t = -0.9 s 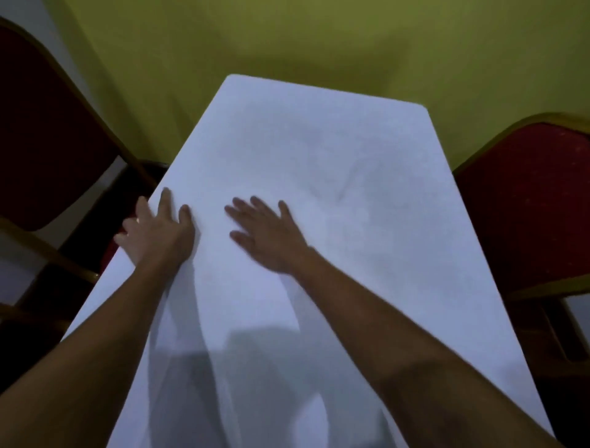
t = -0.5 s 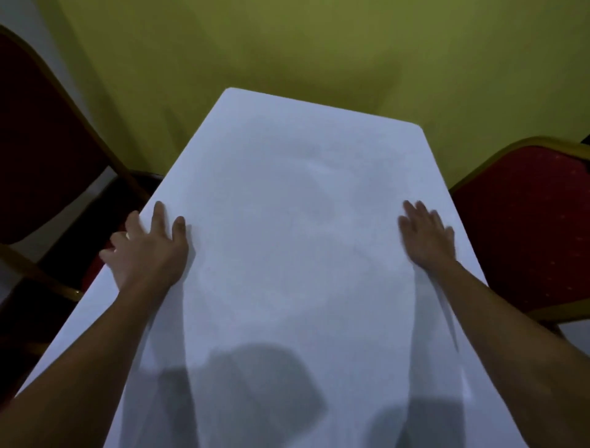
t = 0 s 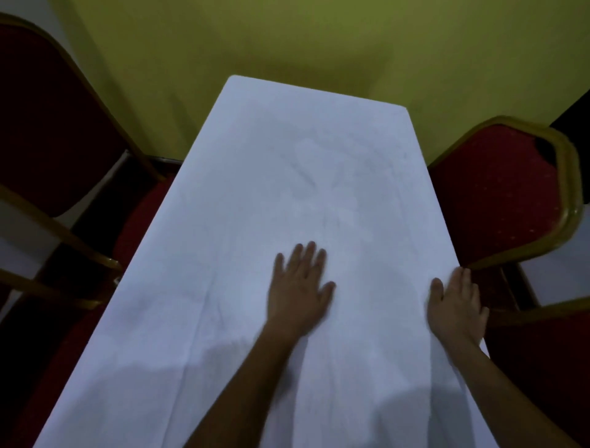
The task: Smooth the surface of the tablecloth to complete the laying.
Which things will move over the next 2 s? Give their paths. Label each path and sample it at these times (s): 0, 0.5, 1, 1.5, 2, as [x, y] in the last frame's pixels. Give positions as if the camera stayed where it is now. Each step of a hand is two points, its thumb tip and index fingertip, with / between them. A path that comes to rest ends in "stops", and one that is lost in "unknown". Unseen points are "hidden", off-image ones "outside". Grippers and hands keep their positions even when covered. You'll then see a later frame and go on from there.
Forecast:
left hand: [327, 289]/[315, 265] [130, 322]/[98, 305] outside outside outside
right hand: [438, 281]/[461, 271] outside/[216, 405] outside outside outside

